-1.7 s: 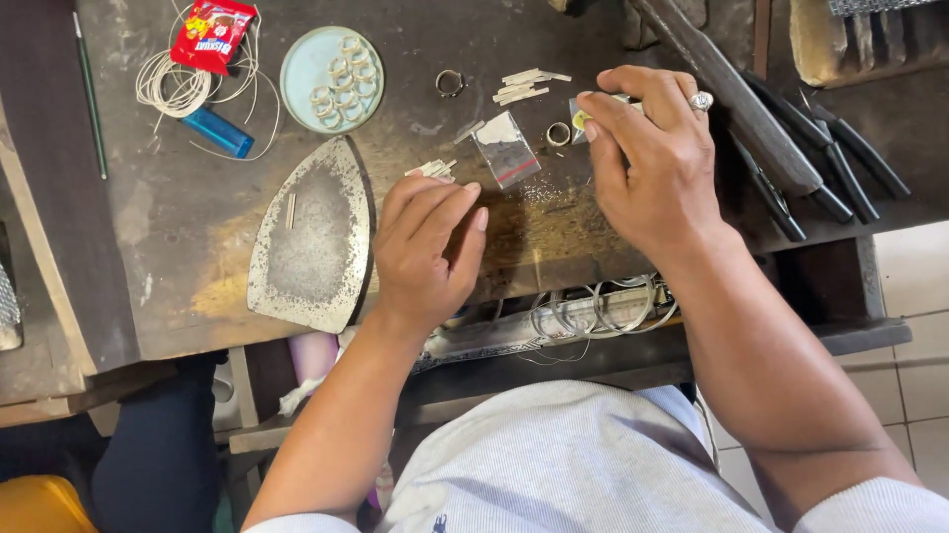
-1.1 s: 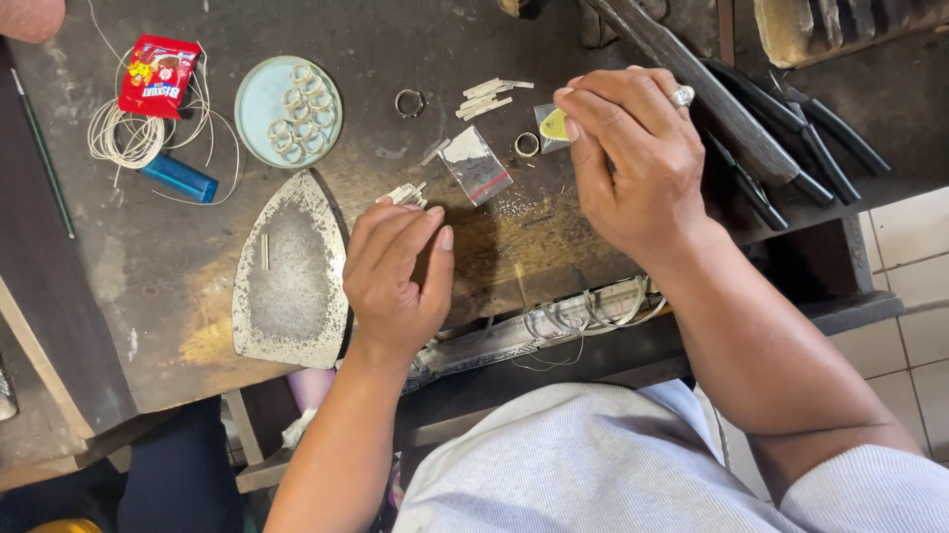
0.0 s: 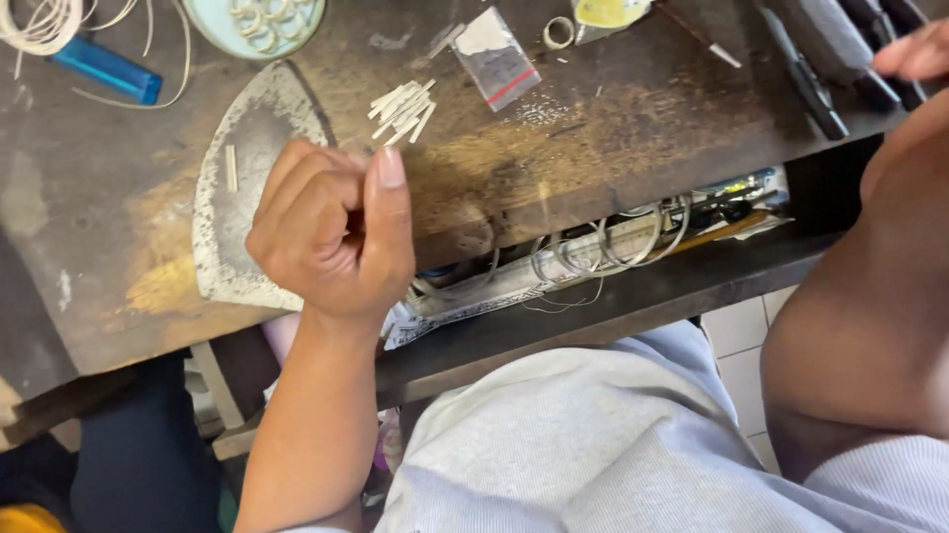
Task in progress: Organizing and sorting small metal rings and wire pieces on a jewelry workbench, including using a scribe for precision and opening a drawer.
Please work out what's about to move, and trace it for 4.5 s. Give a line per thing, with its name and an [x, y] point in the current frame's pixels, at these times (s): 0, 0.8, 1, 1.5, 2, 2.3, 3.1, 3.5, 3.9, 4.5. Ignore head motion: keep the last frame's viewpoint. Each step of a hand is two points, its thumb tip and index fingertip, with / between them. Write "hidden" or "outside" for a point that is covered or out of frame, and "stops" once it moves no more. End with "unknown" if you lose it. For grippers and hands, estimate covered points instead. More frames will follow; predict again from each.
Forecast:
dark wooden drawer: [541, 296] [556, 286] [558, 288] [562, 291] [569, 313] [567, 315] [541, 305] [562, 302] [568, 298] [556, 300]
left hand: [386, 153]/[377, 226] [478, 259]/[468, 222] [473, 378]/[445, 328] [464, 410]/[429, 382] [477, 446]/[436, 418] [477, 448]/[438, 422] [473, 435]/[431, 434] [468, 415]/[426, 410] [455, 371]/[423, 352] [423, 310]/[403, 313]

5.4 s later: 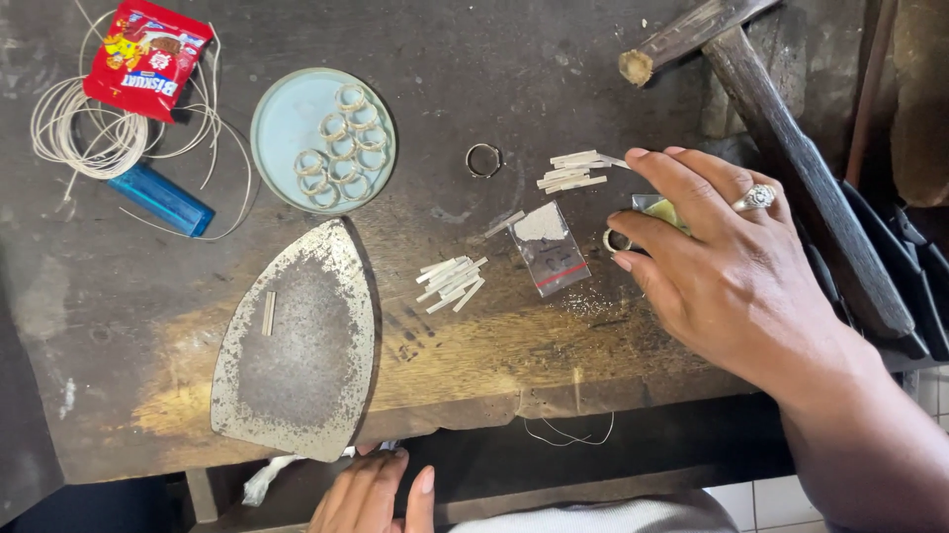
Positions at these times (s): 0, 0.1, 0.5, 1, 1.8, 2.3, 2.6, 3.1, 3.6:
small silver ring: [615, 240] [630, 236] [705, 212] [646, 198] [637, 234] stops
left hand: [426, 466]/[408, 454] [426, 465]/[408, 455] [424, 462]/[407, 448] [424, 461]/[406, 451] [421, 461]/[404, 456] [401, 482]/[386, 472] [398, 510]/[394, 493] outside [238, 101]/[212, 126]
right hand: [624, 252]/[619, 226] [636, 247]/[635, 219] [714, 219]/[724, 183] [655, 216]/[655, 181] [645, 257]/[641, 225] [606, 309]/[598, 266] [618, 400]/[606, 387] [663, 447]/[650, 434] [655, 458]/[647, 454]

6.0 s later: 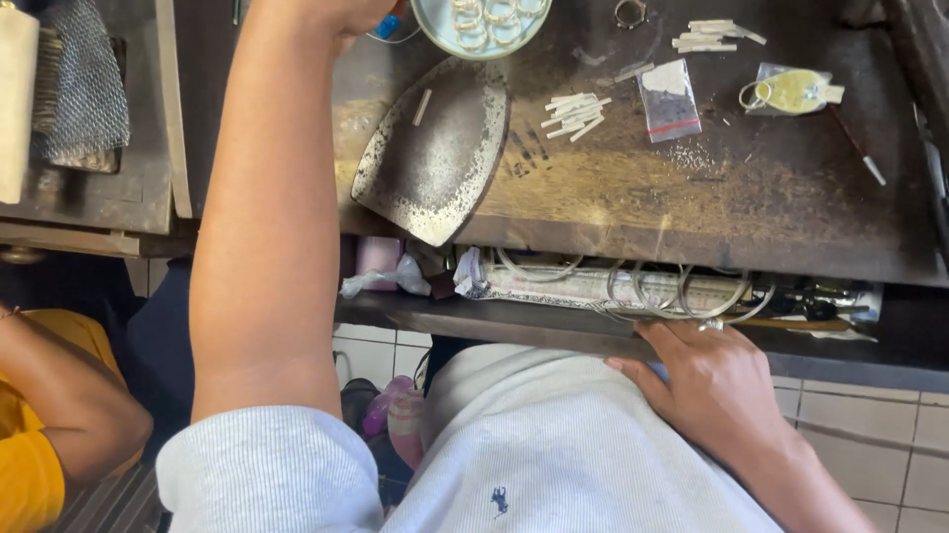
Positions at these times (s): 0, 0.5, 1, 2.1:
dark wooden drawer: [615, 311] [627, 332] [617, 343] [614, 344]
light blue round dish of silver rings: hidden [461, 204] [485, 319] [528, 275]
right hand: [612, 367]/[643, 326] [608, 399]/[632, 370] [605, 419]/[627, 391] [603, 418]/[625, 391]

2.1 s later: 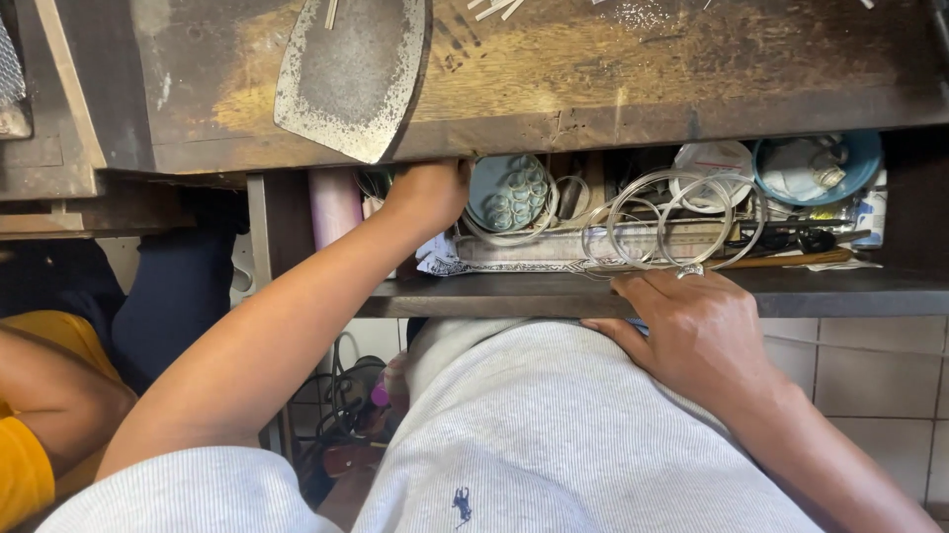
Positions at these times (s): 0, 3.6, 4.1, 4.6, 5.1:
small clear zip bag with red stripe: hidden outside outside [596, 110] [589, 137]
left hand: [464, 164]/[459, 176] [209, 240]/[214, 224] [551, 34]/[543, 29] [592, 75]/[586, 93] [599, 113]/[568, 154]
right hand: [593, 319]/[616, 289] outside outside [616, 125]/[619, 129] [626, 133]/[600, 103]

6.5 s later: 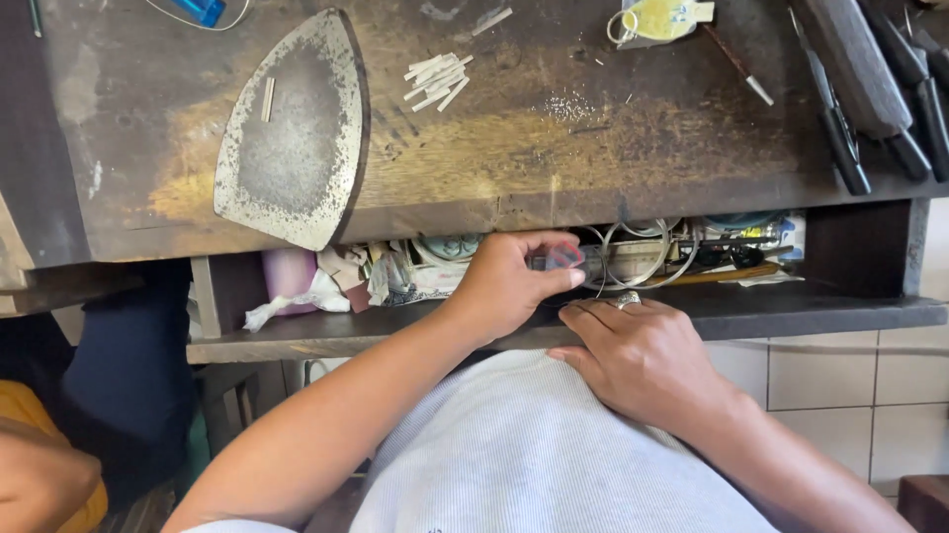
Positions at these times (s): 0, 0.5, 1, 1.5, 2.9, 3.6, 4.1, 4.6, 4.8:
small clear zip bag with red stripe: [560, 261] [580, 243] [570, 240] [568, 240] [556, 248] [545, 248] stops
pile of tiny silver snippets: [568, 107] [568, 107] [555, 106] [553, 105] [557, 110] [543, 107] [578, 125] [580, 130] [572, 139]
left hand: [577, 276]/[580, 251] [603, 248]/[594, 238] [595, 240]/[590, 211] [594, 239]/[589, 229] [592, 245]/[557, 271] [584, 244]/[547, 269] [588, 237]/[545, 265] [584, 244]/[548, 268] [581, 245]/[539, 267]
right hand: [556, 355]/[568, 315] [643, 320]/[628, 265] [564, 205]/[573, 94] [559, 174]/[566, 67] [550, 223]/[543, 117] [521, 221]/[517, 111] [549, 230]/[560, 121] [549, 225]/[552, 126] [544, 235]/[536, 138]

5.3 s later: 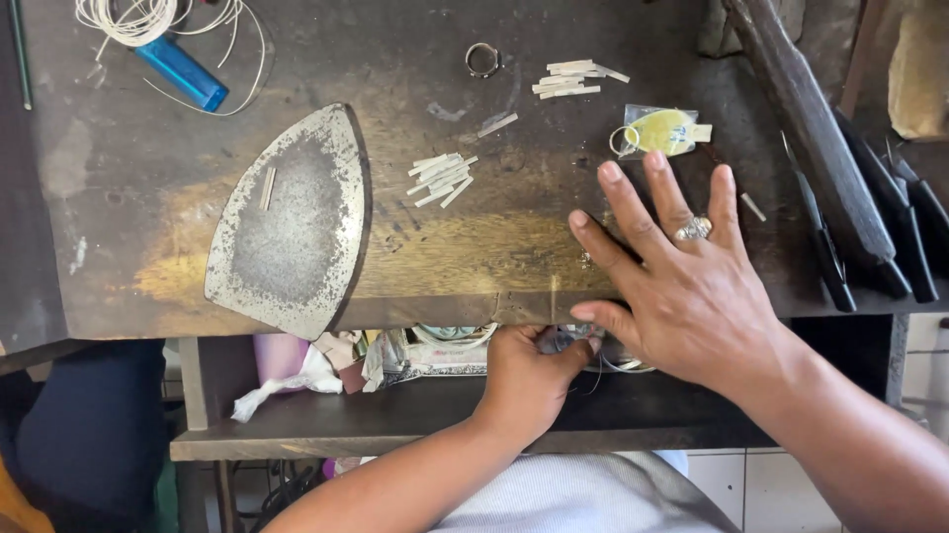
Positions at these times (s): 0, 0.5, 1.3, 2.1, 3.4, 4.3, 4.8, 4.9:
pile of tiny silver snippets: [589, 258] [592, 255] [593, 256] [593, 256] [597, 253] [590, 273] [587, 284] [585, 286]
left hand: [596, 336]/[597, 330] [598, 332]/[593, 339] [597, 334]/[591, 334] [598, 337]/[594, 341] [592, 335]/[553, 367] [587, 338]/[577, 354] [590, 338]/[583, 338] [590, 338]/[583, 335]
right hand: [574, 315]/[576, 214] [589, 337]/[595, 234] [594, 192]/[598, 119] [653, 161]/[611, 127] [587, 332]/[575, 250] [587, 364]/[573, 270] [595, 364]/[593, 274] [591, 367]/[587, 279]

